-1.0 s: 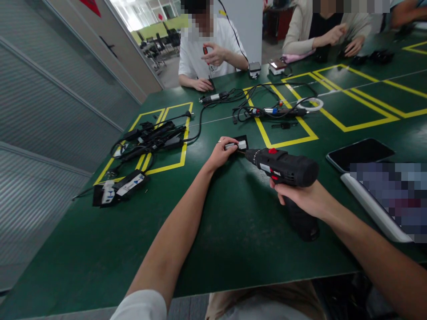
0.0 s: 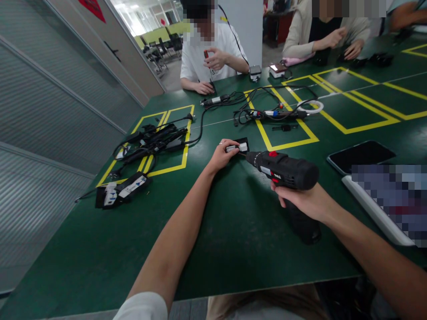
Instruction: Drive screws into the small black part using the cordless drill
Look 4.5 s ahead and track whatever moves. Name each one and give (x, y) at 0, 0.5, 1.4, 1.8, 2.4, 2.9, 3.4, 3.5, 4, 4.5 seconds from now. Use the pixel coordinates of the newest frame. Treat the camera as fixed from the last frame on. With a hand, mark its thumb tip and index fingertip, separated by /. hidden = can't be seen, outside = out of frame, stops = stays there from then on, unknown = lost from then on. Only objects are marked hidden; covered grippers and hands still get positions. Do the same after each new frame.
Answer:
black and red cordless drill: (288, 173) (287, 173) (265, 198) (269, 201) stops
small black housing: (240, 141) (240, 141) (241, 142) (239, 144) (239, 142) (237, 147) (237, 152) (235, 152) (137, 207) (106, 249)
left hand: (238, 150)/(239, 146) (238, 151)/(239, 146) (240, 155)/(241, 145) (245, 152)/(243, 139) (238, 153)/(240, 143) (241, 154)/(240, 145) (243, 158)/(239, 145) (238, 157)/(234, 143) (151, 207)/(137, 201) (124, 233)/(92, 213)
right hand: (273, 190)/(272, 191) (274, 190)/(273, 191) (269, 213)/(268, 177) (252, 148)/(261, 127) (260, 137)/(252, 138) (245, 150)/(241, 145) (246, 149)/(243, 145) (247, 146)/(245, 142) (248, 150)/(246, 147) (241, 155)/(239, 152)

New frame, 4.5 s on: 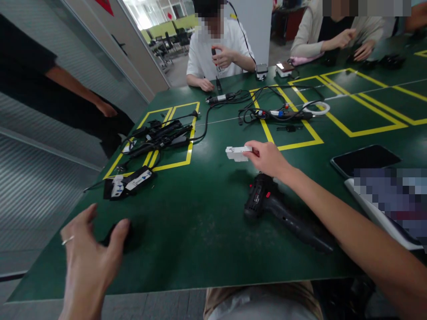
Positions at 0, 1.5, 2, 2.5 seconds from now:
white plastic insert: (239, 153) hidden (109, 232) hidden
right hand: (246, 154)/(244, 151) (237, 168)/(234, 168) (236, 168)/(235, 169) (242, 166)/(231, 165)

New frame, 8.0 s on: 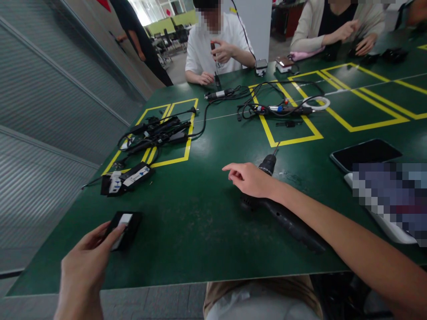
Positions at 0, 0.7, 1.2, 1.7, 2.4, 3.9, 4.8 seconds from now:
black and red cordless drill: (266, 203) (266, 196) (268, 183) (297, 160) (292, 174) (277, 181) (281, 171)
small black housing: (127, 229) (227, 147) (231, 143) (235, 143) (238, 142) (238, 141) (237, 139)
white plastic insert: (121, 228) (228, 150) (232, 147) (235, 146) (237, 147) (236, 145) (236, 143)
left hand: (122, 226)/(112, 220) (231, 152)/(226, 143) (234, 150)/(232, 139) (238, 149)/(238, 140) (240, 149)/(241, 145) (240, 150)/(240, 144) (238, 148)/(239, 141)
right hand: (232, 177)/(221, 171) (267, 208)/(263, 177) (267, 192)/(271, 154) (276, 171)/(274, 176) (275, 189)/(276, 192) (263, 196)/(259, 186) (266, 186)/(266, 189)

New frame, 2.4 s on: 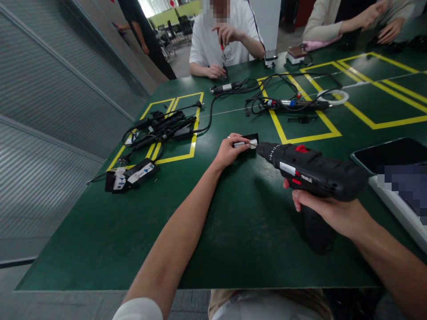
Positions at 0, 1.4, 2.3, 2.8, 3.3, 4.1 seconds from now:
black and red cordless drill: (314, 176) (296, 183) (300, 172) (305, 170) stops
right hand: (292, 192)/(292, 195) (279, 199)/(273, 189) (281, 189)/(281, 192) (283, 184)/(284, 190) (284, 185)/(285, 192) (286, 183)/(288, 192)

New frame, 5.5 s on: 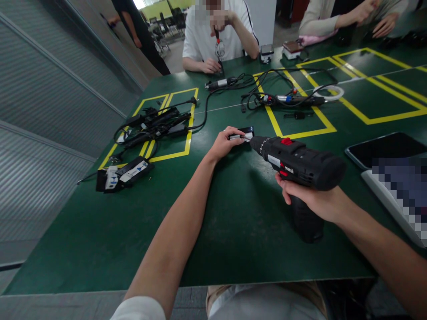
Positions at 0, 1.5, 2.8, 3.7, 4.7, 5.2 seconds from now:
right hand: (278, 183)/(281, 191) (277, 185)/(276, 188) (278, 184)/(276, 187) (280, 185)/(275, 181) (279, 188)/(277, 186) (280, 186)/(278, 185)

